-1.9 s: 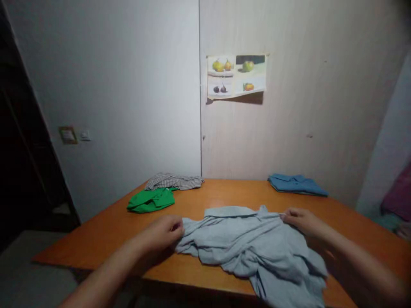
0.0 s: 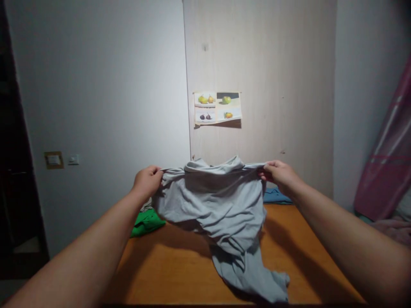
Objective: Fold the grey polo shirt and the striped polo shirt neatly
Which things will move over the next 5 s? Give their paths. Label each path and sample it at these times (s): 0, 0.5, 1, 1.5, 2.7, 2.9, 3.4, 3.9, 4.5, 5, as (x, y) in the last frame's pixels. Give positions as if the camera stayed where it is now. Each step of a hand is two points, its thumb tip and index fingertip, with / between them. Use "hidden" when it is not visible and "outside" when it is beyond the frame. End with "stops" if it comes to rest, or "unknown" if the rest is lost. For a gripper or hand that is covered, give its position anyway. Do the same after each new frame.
grey polo shirt: (222, 214) (216, 214) (223, 245) (229, 249) (230, 246) (229, 247) (218, 238) (221, 247) (218, 213) (213, 195)
left hand: (164, 173)/(165, 175) (166, 161)/(166, 156) (174, 229)/(176, 223) (186, 243)/(187, 238) (193, 237)/(195, 238) (192, 237)/(195, 239) (183, 205)/(181, 208) (180, 218)/(175, 219) (170, 160)/(169, 162) (145, 130)/(152, 124)
right hand: (262, 168)/(264, 166) (266, 155)/(268, 154) (272, 194)/(274, 196) (277, 206)/(280, 208) (275, 207)/(278, 206) (276, 207)/(278, 205) (276, 198)/(277, 198) unknown

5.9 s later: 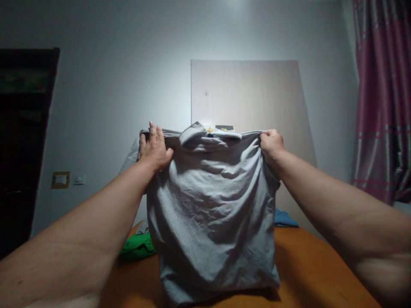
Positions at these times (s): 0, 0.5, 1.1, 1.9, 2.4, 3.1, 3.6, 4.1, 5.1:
grey polo shirt: (212, 212) (212, 244) (217, 246) (212, 255) (212, 240) (212, 243) (212, 240) (219, 244) (218, 228)
left hand: (173, 149)/(160, 127) (170, 197)/(169, 199) (191, 202)/(187, 202) (185, 278)/(177, 277) (186, 248)/(181, 255) (174, 256)/(176, 257) (161, 242)/(161, 244) (165, 252)/(162, 261) (179, 233)/(179, 236)
right hand: (262, 135)/(260, 136) (261, 180)/(263, 186) (250, 200)/(252, 200) (262, 275)/(258, 267) (253, 237)/(256, 240) (250, 247)/(251, 249) (257, 229)/(259, 231) (292, 242)/(291, 247) (267, 224)/(270, 227)

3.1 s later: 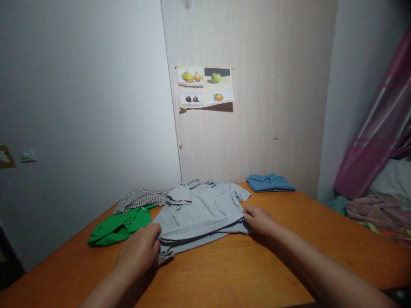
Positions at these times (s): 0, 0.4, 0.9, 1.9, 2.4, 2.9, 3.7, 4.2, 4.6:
grey polo shirt: (202, 216) (203, 215) (211, 221) (209, 202) (214, 226) (218, 236) (218, 242) (218, 242) (220, 233)
left hand: (154, 241)/(159, 240) (136, 227)/(136, 229) (134, 247)/(135, 253) (156, 218)/(158, 219) (145, 272)/(152, 267) (144, 295)/(147, 300) (156, 244)/(151, 255) (170, 213)/(170, 217) (173, 211)/(173, 214)
right hand: (246, 217)/(246, 219) (257, 201)/(258, 202) (301, 217)/(297, 219) (269, 195)/(272, 197) (287, 243)/(286, 243) (315, 262)/(316, 268) (260, 257)/(260, 262) (262, 260)/(263, 269) (277, 246)/(278, 256)

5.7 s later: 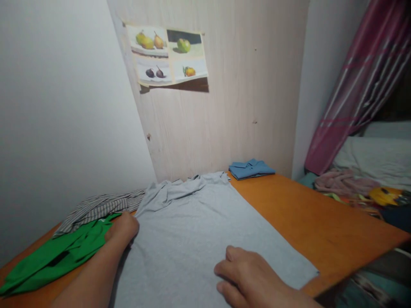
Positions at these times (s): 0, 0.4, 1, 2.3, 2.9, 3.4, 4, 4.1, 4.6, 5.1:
grey polo shirt: (196, 235) (203, 234) (205, 232) (203, 232) (203, 233) (198, 242) (198, 242) (198, 242) (198, 242) (202, 240)
left hand: (133, 219)/(130, 221) (173, 207)/(170, 206) (191, 213)/(189, 213) (183, 206)/(182, 208) (182, 210)/(183, 211) (143, 228)/(145, 227) (114, 244)/(117, 246) (114, 247)/(113, 253) (111, 271)/(108, 279) (108, 289)/(104, 293)
right hand: (225, 285)/(225, 283) (210, 294)/(212, 287) (226, 270)/(224, 263) (225, 270)/(223, 263) (248, 242)/(240, 231) (247, 248)/(241, 233) (248, 247)/(242, 233) stops

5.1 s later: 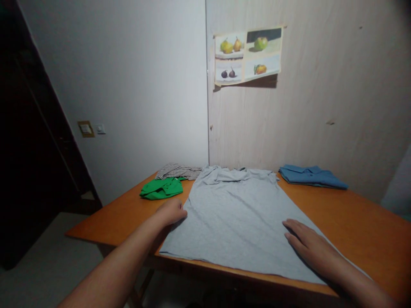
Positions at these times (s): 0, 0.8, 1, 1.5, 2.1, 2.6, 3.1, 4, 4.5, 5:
grey polo shirt: (241, 216) (240, 216) (241, 215) (241, 213) (240, 211) (235, 211) (234, 209) (235, 218) stops
left hand: (182, 214)/(180, 215) (178, 212)/(175, 215) (177, 213)/(174, 216) (164, 250)/(172, 235) (169, 240)/(175, 236) (157, 243)/(166, 234) (164, 242)/(163, 239) (169, 232)/(161, 245) (191, 190)/(188, 193) (190, 188)/(189, 190)
right hand: (288, 235)/(284, 225) (286, 235)/(282, 224) (286, 235)/(283, 224) (287, 233)/(282, 222) (285, 232)/(282, 222) (277, 235)/(277, 223) (262, 252)/(266, 257) (278, 237)/(288, 250) stops

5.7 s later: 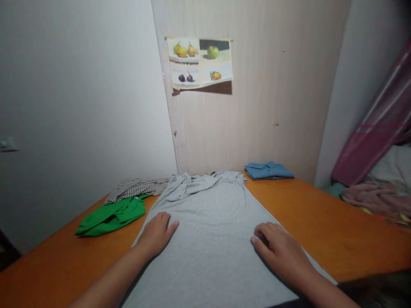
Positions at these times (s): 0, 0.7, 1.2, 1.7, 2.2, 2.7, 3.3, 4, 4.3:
grey polo shirt: (211, 229) (214, 238) (213, 242) (214, 245) (220, 271) (216, 254) (214, 244) (208, 254) (207, 259)
left hand: (177, 221)/(172, 219) (156, 247)/(157, 237) (137, 261)/(126, 271) (119, 284)/(118, 276) outside (150, 239)/(150, 245) (164, 213)/(160, 213) (138, 219)/(138, 225) (139, 232)/(135, 237)
right hand: (254, 239)/(256, 239) (282, 276)/(273, 252) (280, 233)/(280, 224) (303, 246)/(291, 230) (341, 294)/(333, 287) (274, 237)/(274, 242) (261, 244)/(264, 250) stops

